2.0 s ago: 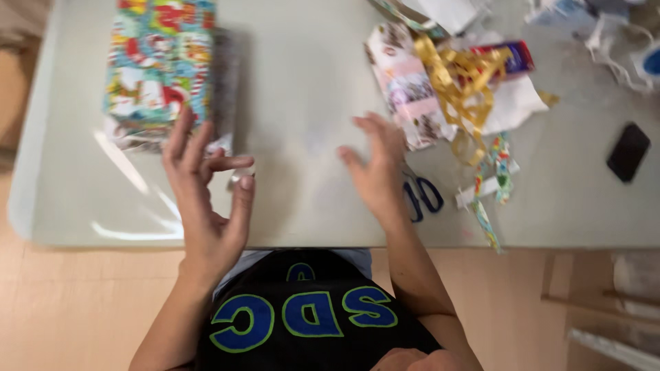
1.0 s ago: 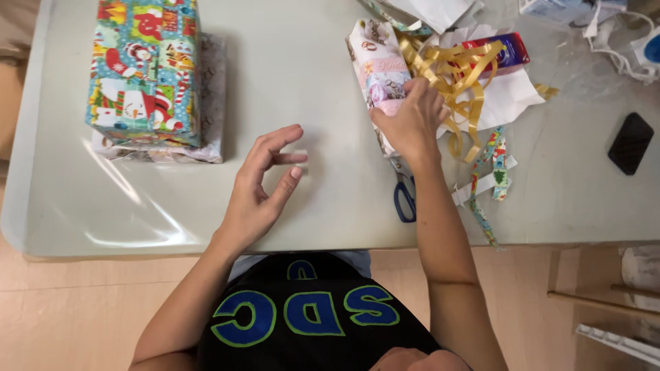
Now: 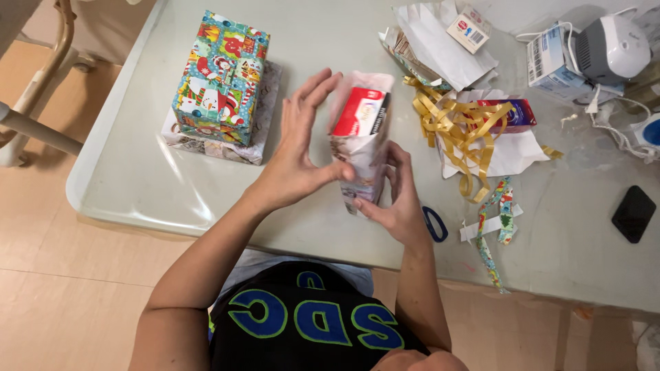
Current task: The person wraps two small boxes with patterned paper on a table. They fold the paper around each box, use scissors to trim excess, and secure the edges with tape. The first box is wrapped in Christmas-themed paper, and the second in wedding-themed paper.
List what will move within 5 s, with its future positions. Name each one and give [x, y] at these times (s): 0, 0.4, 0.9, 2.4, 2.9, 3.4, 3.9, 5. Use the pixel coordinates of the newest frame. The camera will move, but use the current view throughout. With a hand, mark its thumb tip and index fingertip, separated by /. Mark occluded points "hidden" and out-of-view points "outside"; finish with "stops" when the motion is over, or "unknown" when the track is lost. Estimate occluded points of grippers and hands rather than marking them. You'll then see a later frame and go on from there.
toothpaste box in pink wedding paper: [361, 139] [383, 151] [382, 147] [342, 157] [340, 160] [342, 161] [347, 163] [349, 170]
small roll of clear tape: [315, 120] [300, 114] [320, 107] [295, 143] [293, 145] [296, 149] hidden [301, 175]
left hand: [360, 186]/[333, 81] [354, 173]/[314, 93] [346, 164]/[361, 117] [308, 196]/[326, 188] [310, 204]/[326, 188] [311, 217]/[328, 189] [323, 217]/[332, 186] [329, 222]/[331, 204]
right hand: [356, 202]/[387, 143] [360, 206]/[419, 158] [402, 158]/[387, 135] [362, 219]/[353, 190] [356, 218]/[349, 190] [346, 227]/[353, 191] [351, 240]/[353, 232] [344, 233]/[348, 226]

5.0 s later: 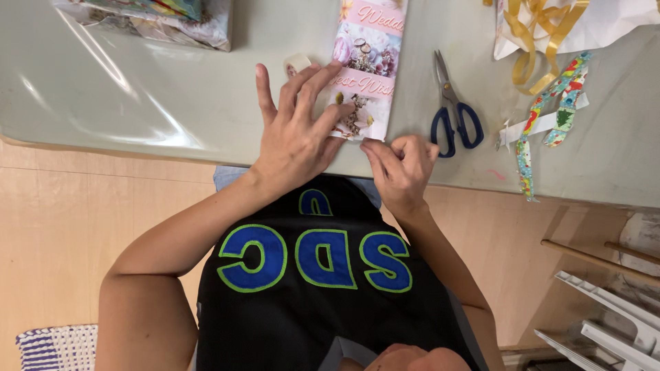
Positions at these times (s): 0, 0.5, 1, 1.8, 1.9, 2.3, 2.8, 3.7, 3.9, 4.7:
small roll of clear tape: [298, 66] [298, 66] [300, 70] [299, 73] [301, 75] [303, 75] [302, 75] [290, 40] [287, 31] [297, 54]
left hand: [340, 133]/[342, 110] [331, 118]/[335, 109] [327, 117]/[335, 109] [340, 129]/[340, 111] [332, 123]/[339, 110] [329, 122]/[339, 110] [331, 123]/[336, 111] [319, 108]/[340, 96] [315, 114]/[338, 98] [320, 115]/[334, 91]
right hand: [360, 146]/[365, 139] [357, 146]/[364, 140] [355, 140]/[363, 136] [357, 141]/[365, 139] [356, 142]/[365, 141] [358, 143]/[368, 138] [346, 162]/[357, 132] [382, 126]/[374, 98] [380, 124]/[374, 96] [365, 125]/[375, 96]

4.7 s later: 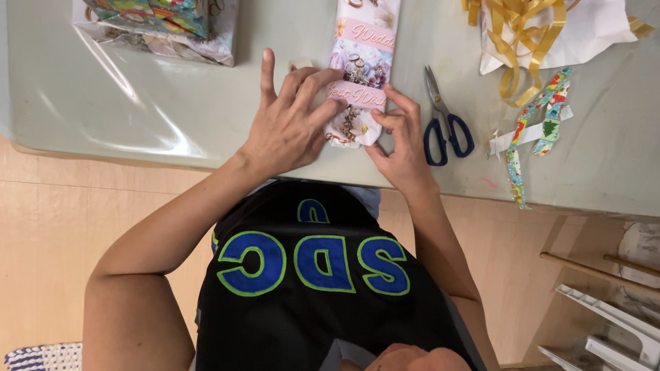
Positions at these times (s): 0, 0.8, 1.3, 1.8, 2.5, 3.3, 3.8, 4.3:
left hand: [321, 127]/[335, 104] [331, 131]/[338, 100] [330, 130]/[336, 102] [329, 130]/[335, 103] [307, 118]/[341, 109] [333, 124]/[331, 128] [330, 122]/[324, 126] [329, 118]/[325, 121]
right hand: [364, 136]/[374, 109] [362, 138]/[374, 109] [370, 138]/[368, 113] [363, 131]/[369, 130] [359, 133]/[368, 115] [359, 130]/[368, 113] [362, 130]/[364, 123] [361, 137]/[372, 126]

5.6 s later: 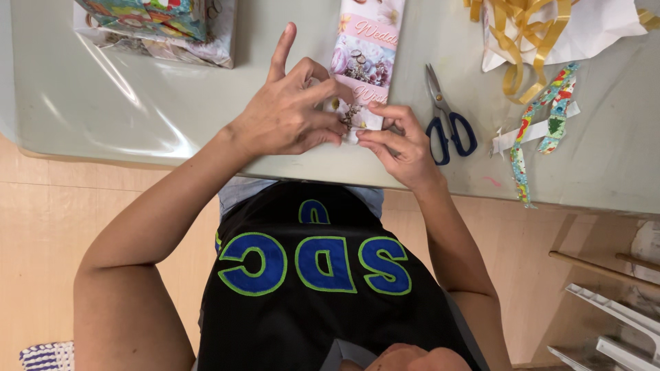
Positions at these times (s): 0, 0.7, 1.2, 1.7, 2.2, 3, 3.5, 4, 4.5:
toothpaste box in pink wedding paper: [365, 62] [367, 59] [367, 58] [365, 58] [366, 57] [367, 48] [362, 47] [373, 47] [391, 85]
left hand: [337, 144]/[332, 131] [335, 124]/[339, 127] [335, 129]/[332, 126] [336, 121]/[331, 122] [332, 119]/[342, 122] [347, 34]/[340, 7] outside outside [385, 89]/[369, 68]
right hand: [357, 142]/[358, 132] [352, 144]/[357, 132] [358, 134]/[361, 127] [358, 132]/[366, 132] [354, 128]/[363, 120] [356, 127]/[365, 118] [356, 131]/[359, 121] [352, 136]/[353, 132] [348, 164]/[348, 154]

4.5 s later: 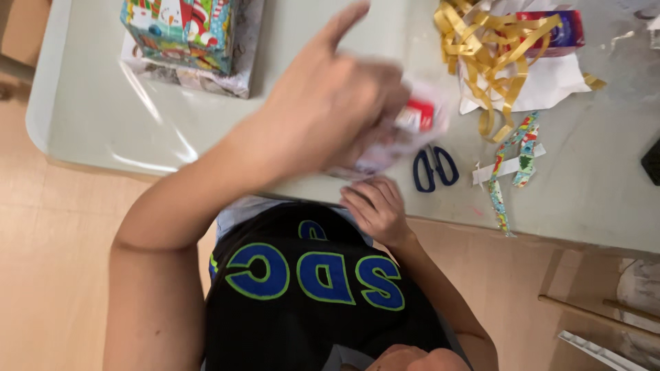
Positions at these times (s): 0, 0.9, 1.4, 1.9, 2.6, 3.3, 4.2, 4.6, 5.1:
toothpaste box in pink wedding paper: [392, 132] [403, 164] [399, 164] [402, 159] [401, 156] [397, 153] [403, 154] [396, 157] [401, 155]
left hand: [387, 135]/[376, 119] [356, 184]/[362, 144] [369, 163]/[368, 159] [369, 191]/[358, 163] [363, 191]/[354, 169] [370, 167]/[336, 166] [371, 165]/[366, 150] [362, 136]/[362, 130] [378, 163]/[365, 149]
right hand: [346, 201]/[347, 192] [401, 196]/[422, 194] [394, 197]/[413, 191] [388, 187]/[402, 175] [387, 183]/[400, 176] [384, 182]/[400, 173] [390, 182]/[405, 173] [387, 183]/[399, 172] [388, 181]/[408, 180]

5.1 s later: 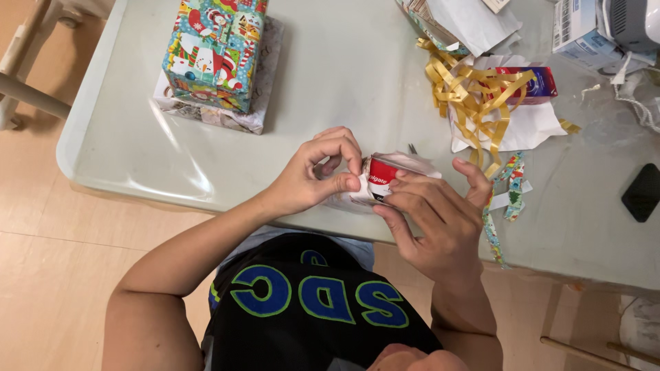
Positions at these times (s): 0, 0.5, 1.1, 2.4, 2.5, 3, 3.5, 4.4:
toothpaste box in pink wedding paper: [385, 180] [389, 180] [401, 185] [399, 192] [399, 193] [399, 194] [395, 191] [394, 182]
left hand: [365, 187]/[354, 176] [365, 182]/[361, 177] [377, 189]/[362, 182] [378, 196]/[363, 185] [376, 194]/[362, 185] [377, 194]/[362, 185] [370, 221]/[362, 196] [373, 197]/[359, 194]
right hand: [374, 204]/[392, 202] [375, 207]/[392, 204] [392, 230]/[416, 203] [401, 239]/[421, 200] [398, 239]/[420, 200] [385, 219]/[402, 196] [394, 220]/[411, 207] [405, 200]/[409, 208]

